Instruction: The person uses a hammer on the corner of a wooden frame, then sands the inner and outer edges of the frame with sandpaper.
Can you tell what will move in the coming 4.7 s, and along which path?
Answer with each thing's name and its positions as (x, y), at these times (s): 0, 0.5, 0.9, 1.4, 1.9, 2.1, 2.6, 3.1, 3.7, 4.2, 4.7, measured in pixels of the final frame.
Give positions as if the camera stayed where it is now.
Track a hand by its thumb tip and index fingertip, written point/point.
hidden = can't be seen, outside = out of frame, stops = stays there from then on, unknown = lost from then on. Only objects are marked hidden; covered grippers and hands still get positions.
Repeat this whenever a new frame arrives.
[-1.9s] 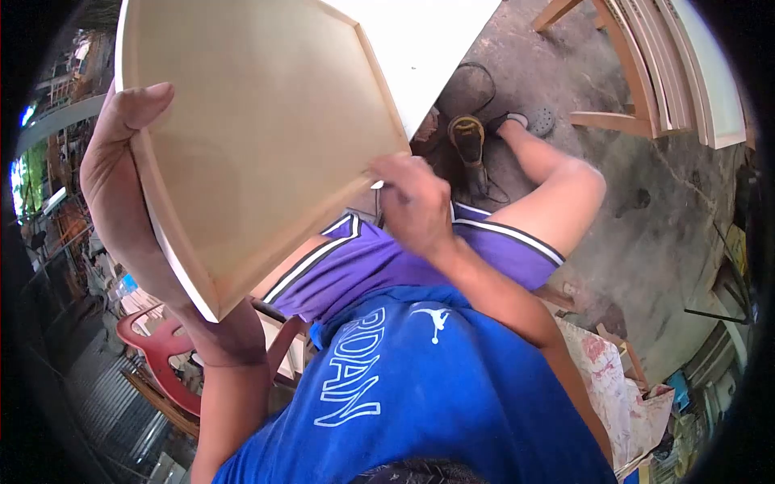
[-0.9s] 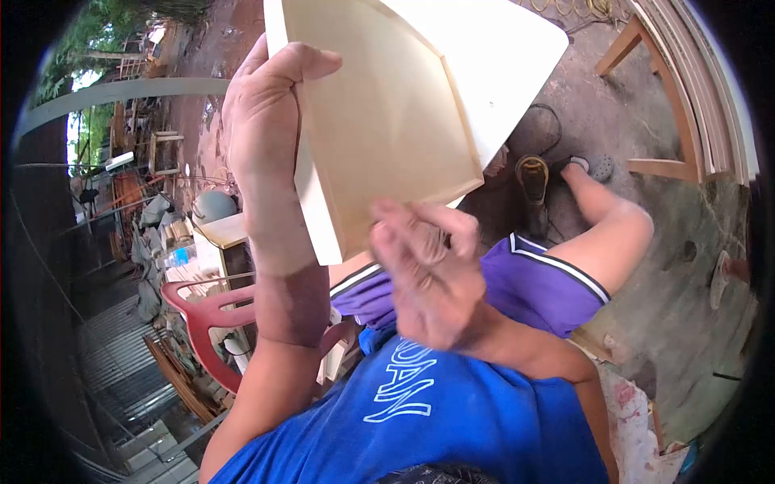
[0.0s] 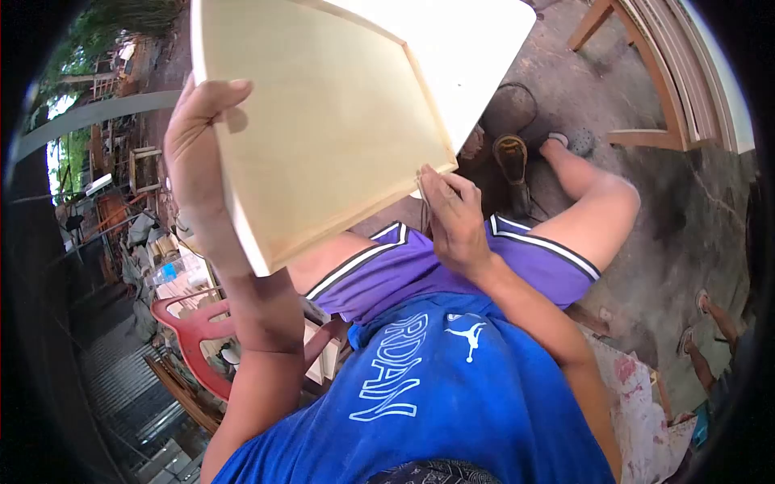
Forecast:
wooden frame with plywood panel: (321, 121) (315, 121) (311, 128) (304, 127) (313, 132) (317, 129) (320, 131) (313, 125) (324, 118) (312, 130) (302, 137)
folded piece of sandpaper: (423, 186) (441, 169) (430, 178) (447, 171) (408, 199) (431, 182) (378, 225) (397, 205) (384, 213) (441, 169) (331, 245)
left hand: (240, 80)/(249, 54) (215, 110)/(230, 82) (211, 114)/(232, 83) (210, 110)/(235, 78) (216, 97)/(240, 71) (219, 95)/(246, 70) (236, 89)/(250, 73) (236, 87)/(246, 57) (238, 87)/(259, 61) (215, 114)/(233, 80) (233, 93)/(238, 66)
right hand: (432, 214)/(417, 176) (456, 187)/(447, 161) (447, 189)/(442, 162) (458, 179)/(447, 160) (426, 210)/(411, 173) (436, 203)/(426, 175) (411, 229)/(388, 191) (416, 220)/(393, 181) (409, 232)/(390, 191) (452, 182)/(443, 163) (342, 248)/(325, 212)

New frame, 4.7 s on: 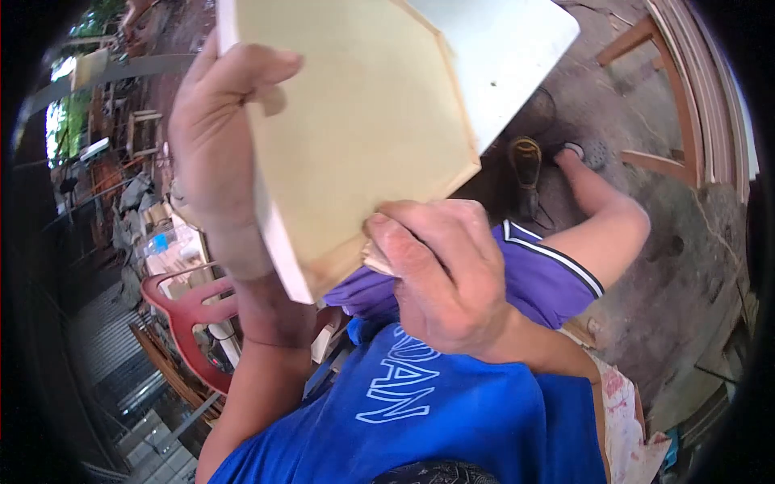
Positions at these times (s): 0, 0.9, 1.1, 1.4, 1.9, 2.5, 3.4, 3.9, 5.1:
wooden frame with plywood panel: (357, 127) (345, 111) (350, 109) (353, 110) (336, 92) (379, 88) (380, 77) (378, 80) (371, 89)
folded piece of sandpaper: (378, 258) (317, 263) (311, 265) (305, 261) (490, 172) (444, 172) (449, 144) (448, 148) (454, 151)
left hand: (277, 59)/(284, 26) (273, 65)/(281, 36) (270, 66)/(277, 36) (270, 69)/(282, 39) (254, 139)/(238, 84) (376, 148)/(345, 125) (299, 107)/(296, 101) (323, 110)/(305, 95) (332, 89)/(317, 58)
right hand: (387, 260)/(378, 221) (378, 263)/(321, 249) (373, 257)/(310, 250) (366, 265)/(310, 248) (498, 161)/(491, 152) (441, 178)/(444, 171) (435, 146)/(449, 150) (435, 153)/(452, 155) (440, 155)/(457, 158)

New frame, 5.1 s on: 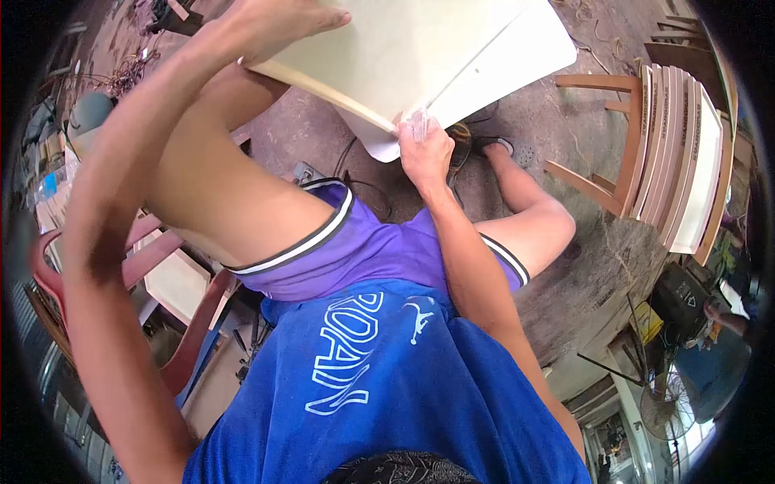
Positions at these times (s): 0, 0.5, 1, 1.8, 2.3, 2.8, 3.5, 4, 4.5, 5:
wooden frame with plywood panel: (387, 30) (394, 31) (390, 36) (390, 34) (394, 35) (403, 38) (407, 33) stops
folded piece of sandpaper: (417, 123) (415, 124) (413, 123) (414, 124) (415, 120) (418, 117) (461, 161) (422, 150) (425, 118) (421, 120)
left hand: (343, 10)/outside (351, 11)/outside stops
right hand: (403, 123)/(415, 130) (400, 123)/(411, 132) (402, 118)/(413, 129) (401, 118)/(414, 127) (404, 115)/(417, 123) (404, 113)/(417, 119) (450, 174)/(461, 163) (421, 158)/(412, 136) (410, 120)/(418, 112) (411, 121)/(411, 119)

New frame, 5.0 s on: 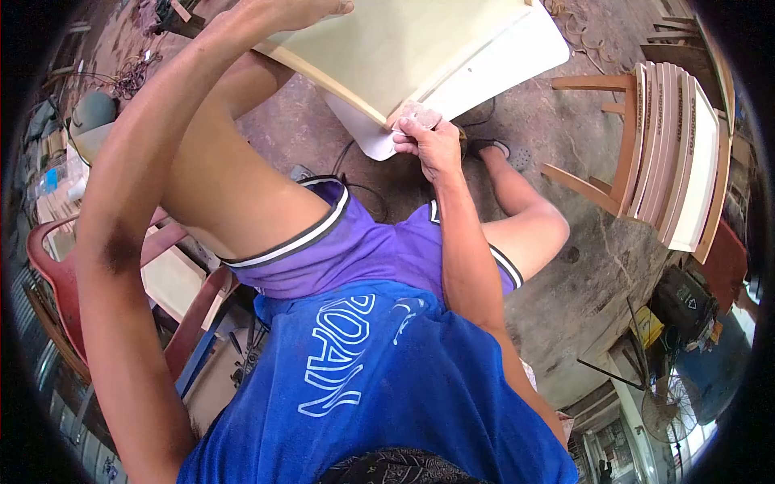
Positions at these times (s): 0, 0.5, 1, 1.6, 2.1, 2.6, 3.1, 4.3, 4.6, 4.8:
wooden frame with plywood panel: (390, 28) (389, 28) (389, 27) (398, 25) (395, 25) (401, 22) (426, 15) stops
folded piece of sandpaper: (413, 117) (408, 116) (421, 121) (435, 140) (431, 137) (415, 137) (436, 125) (457, 113) (455, 129) (466, 137)
left hand: (345, 5)/outside (348, 5)/outside (342, 5)/outside (342, 6)/outside (342, 7)/outside outside (397, 19)/outside (450, 128)/(455, 116) (456, 110)/(463, 91) (456, 128)/(470, 114)
right hand: (403, 119)/(404, 117) (400, 117)/(412, 122) (408, 121)/(409, 120) (430, 141)/(426, 133) (433, 134)/(419, 132) (432, 134)/(421, 120) (439, 121)/(436, 113) (469, 116)/(460, 94) (467, 128)/(466, 118) (469, 136)/(467, 127)

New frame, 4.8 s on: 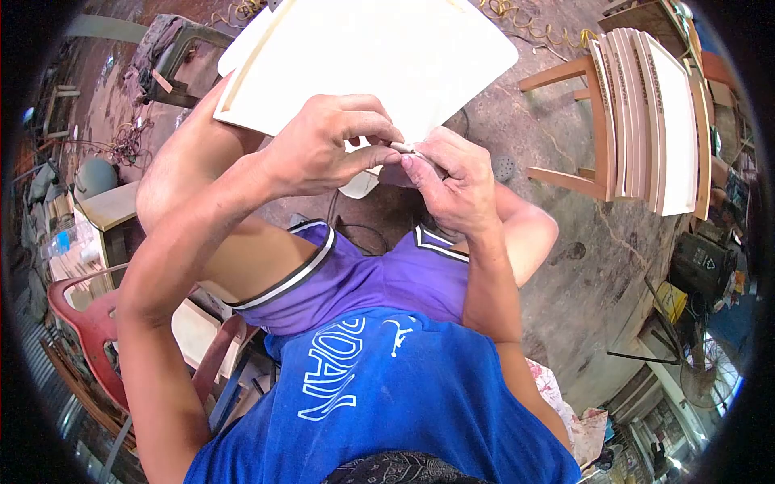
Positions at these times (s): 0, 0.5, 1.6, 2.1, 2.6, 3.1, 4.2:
wooden frame with plywood panel: (352, 63) (352, 63) (352, 63) (352, 63) (342, 68) (344, 62) (330, 65)
folded piece of sandpaper: (403, 162) (413, 175) (409, 188) (430, 161) (401, 176) (381, 161) (367, 174)
left hand: (391, 157)/(400, 141) (399, 149)/(396, 141) (406, 163)/(410, 155) (381, 152)/(390, 125) (282, 60)/(271, 45) (282, 46)/(272, 38) (284, 53)/(267, 48)
right hand: (405, 161)/(403, 153) (413, 146)/(414, 151) (419, 151)/(418, 147) (416, 153)/(419, 137) (404, 184)/(395, 172) (376, 169)/(371, 155) (362, 159)/(374, 153)

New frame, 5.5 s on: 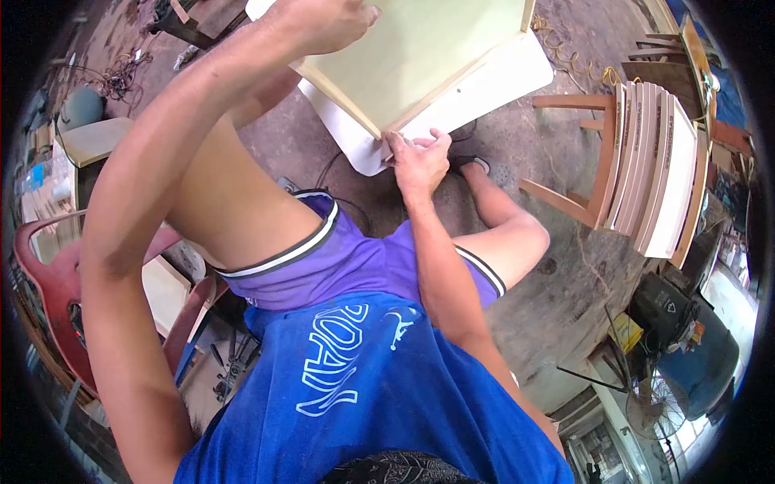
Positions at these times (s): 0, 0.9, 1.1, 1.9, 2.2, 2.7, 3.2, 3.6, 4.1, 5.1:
folded piece of sandpaper: (389, 149) (392, 144) (389, 144) (389, 144) (386, 148) (389, 146) (386, 145) (389, 132) (397, 128) (406, 126)
left hand: (365, 13)/(343, 0) (365, 10)/outside (362, 12)/outside (368, 14)/(345, 2) (362, 18)/outside (361, 20)/outside (361, 18)/outside (362, 16)/outside (361, 14)/outside (358, 17)/outside
right hand: (393, 138)/(433, 134) (395, 130)/(402, 127) (390, 133)/(413, 119) (386, 134)/(420, 115) (388, 133)/(430, 126) (386, 133)/(408, 120) (386, 131)/(419, 121) (387, 130)/(415, 117) (386, 126)/(404, 125) (399, 125)/(408, 126)

